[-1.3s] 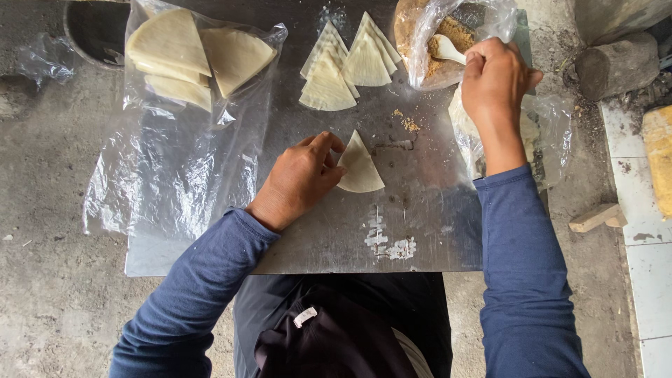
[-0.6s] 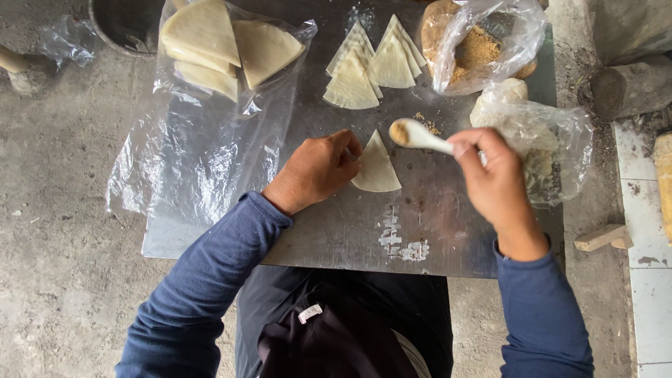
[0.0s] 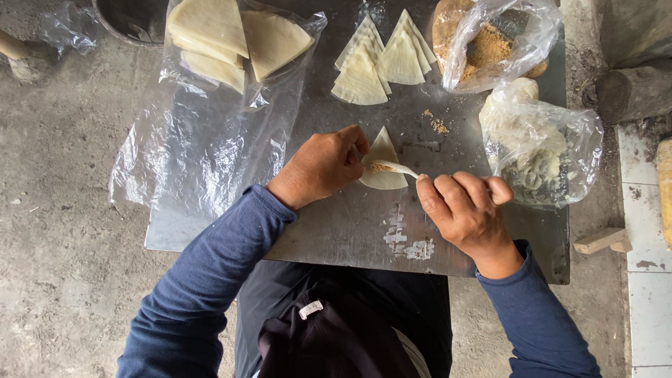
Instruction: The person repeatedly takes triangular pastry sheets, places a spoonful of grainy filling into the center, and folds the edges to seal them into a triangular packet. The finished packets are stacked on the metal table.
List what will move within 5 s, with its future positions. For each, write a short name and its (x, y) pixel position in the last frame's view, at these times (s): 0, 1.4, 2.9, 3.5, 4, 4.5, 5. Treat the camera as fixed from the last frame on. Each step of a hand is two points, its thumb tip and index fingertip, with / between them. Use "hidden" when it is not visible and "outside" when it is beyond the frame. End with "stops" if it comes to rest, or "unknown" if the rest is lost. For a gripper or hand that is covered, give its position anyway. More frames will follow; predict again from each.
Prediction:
white plastic spoon: (399, 168) (483, 56) stops
left hand: (357, 165)/(362, 150) (361, 160)/(364, 148) (374, 174)/(367, 166) (373, 176)/(367, 168) (375, 181)/(375, 171) (374, 179)/(371, 169) (371, 174)/(380, 161)
right hand: (427, 186)/(419, 181) (481, 102)/(482, 86) (395, 180)/(393, 169) (382, 184)/(391, 171) (388, 199)/(385, 178) (385, 197)/(384, 176) (392, 171)/(387, 163)

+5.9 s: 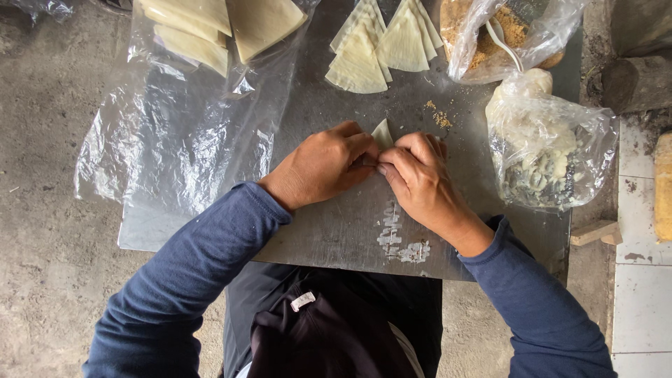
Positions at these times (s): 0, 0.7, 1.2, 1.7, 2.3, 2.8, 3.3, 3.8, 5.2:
left hand: (371, 173)/(371, 159) (370, 153)/(367, 147) (367, 150)/(362, 143) (367, 145)/(363, 139) (363, 145)/(363, 136) (371, 142)/(368, 127) (365, 154)/(373, 137) (368, 135)/(370, 115) (355, 114)/(353, 110)
right hand: (382, 168)/(385, 163) (374, 164)/(378, 156) (375, 158)/(378, 154) (376, 150)/(378, 145) (379, 149)/(385, 135) (381, 142)/(387, 125) (381, 173)/(381, 148) (379, 157)/(388, 107) (355, 246)/(359, 242)

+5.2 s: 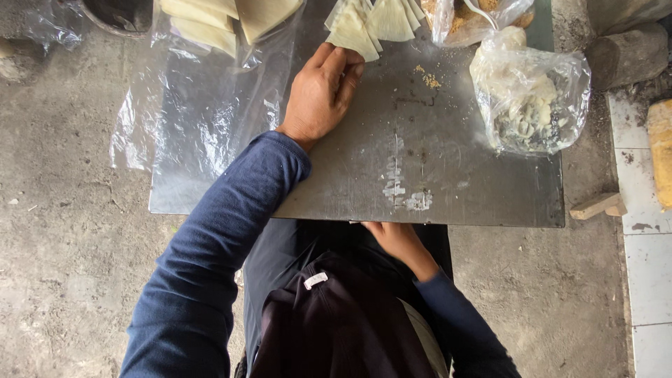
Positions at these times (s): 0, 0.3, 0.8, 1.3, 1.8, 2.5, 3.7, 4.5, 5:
triangular pastry sheet: (352, 35) (352, 35) (352, 35) (351, 21) (376, 7) (387, 110) (390, 124) stops
left hand: (358, 68)/(357, 64) (359, 69)/(358, 61) (337, 43)/(332, 21) (312, 31)/(305, 14) (339, 56)/(341, 31) (362, 76)/(362, 56) (370, 135)/(358, 124) stops
right hand: (368, 220)/(372, 217) (364, 233)/(365, 224) (407, 154)/(401, 145) (357, 52)/(355, 49) outside (385, 137)/(387, 130) (505, 134)/(492, 114) (536, 154)/(518, 140) (421, 118)/(395, 92)

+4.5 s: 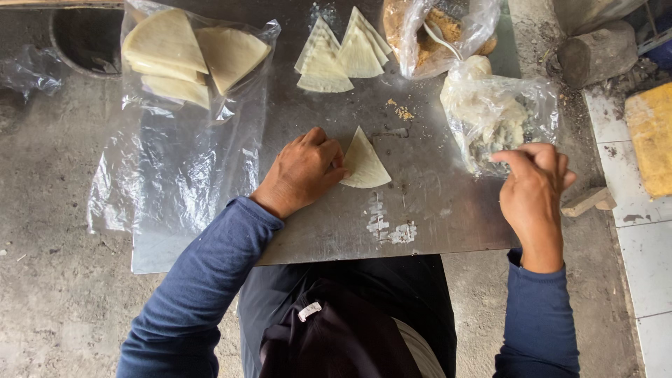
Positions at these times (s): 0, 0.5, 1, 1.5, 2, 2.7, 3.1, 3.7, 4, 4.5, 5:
right hand: (514, 173)/(494, 161) (394, 152)/(365, 130) (398, 140)/(378, 131) (389, 150)/(362, 138) (384, 158)/(355, 141) (461, 91)/(457, 72) (464, 43)/(458, 38) (467, 45)/(463, 38) (467, 43)/(467, 43) (471, 42)/(462, 32) (451, 54)/(454, 44)

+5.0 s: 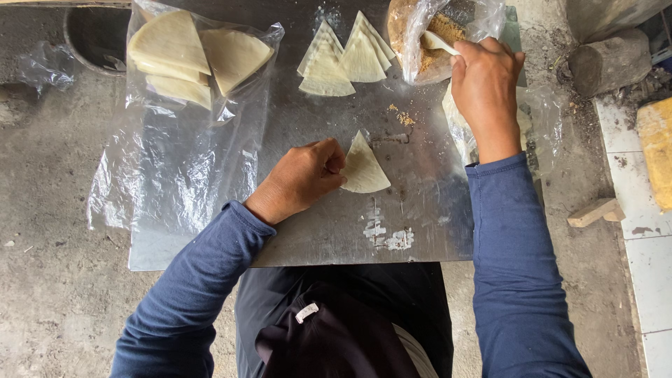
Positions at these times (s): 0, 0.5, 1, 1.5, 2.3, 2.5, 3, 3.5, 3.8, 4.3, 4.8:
white plastic spoon: (444, 45) (449, 54) (461, 44) (421, 116) (375, 173) (377, 172) (483, 48) (442, 41) stops
left hand: (344, 178)/(337, 164) (343, 178)/(336, 164) (342, 178)/(335, 165) (340, 180)/(334, 167) (340, 177)/(335, 165) (340, 177)/(336, 165) (341, 173)/(341, 164) (348, 176)/(346, 165) (352, 177)/(348, 165) (351, 178)/(348, 167) (354, 182)/(355, 172)
right hand: (457, 61)/(460, 51) (471, 54)/(465, 54) (488, 46)/(482, 46) (457, 120)/(449, 118) (403, 187)/(397, 184) (404, 187)/(400, 183) (509, 68)/(498, 55) (396, 194)/(391, 177) (385, 185)/(384, 176) (371, 178)/(367, 171) (364, 190)/(364, 178)

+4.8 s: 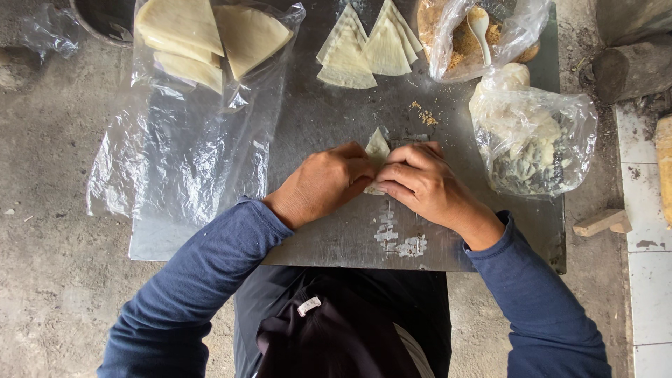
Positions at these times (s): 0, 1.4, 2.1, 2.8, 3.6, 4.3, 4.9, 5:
left hand: (370, 184)/(372, 174) (368, 182)/(369, 171) (365, 160)/(360, 154) (367, 172)/(359, 163) (366, 166)/(365, 156) (365, 164)/(360, 156) (367, 151)/(362, 142) (368, 158)/(362, 145)
right hand: (379, 192)/(381, 180) (384, 185)/(382, 176) (383, 168)/(385, 161) (379, 176)/(380, 166) (373, 171)/(375, 164) (374, 165)/(376, 160) (378, 157)/(379, 152) (379, 155)/(379, 149)

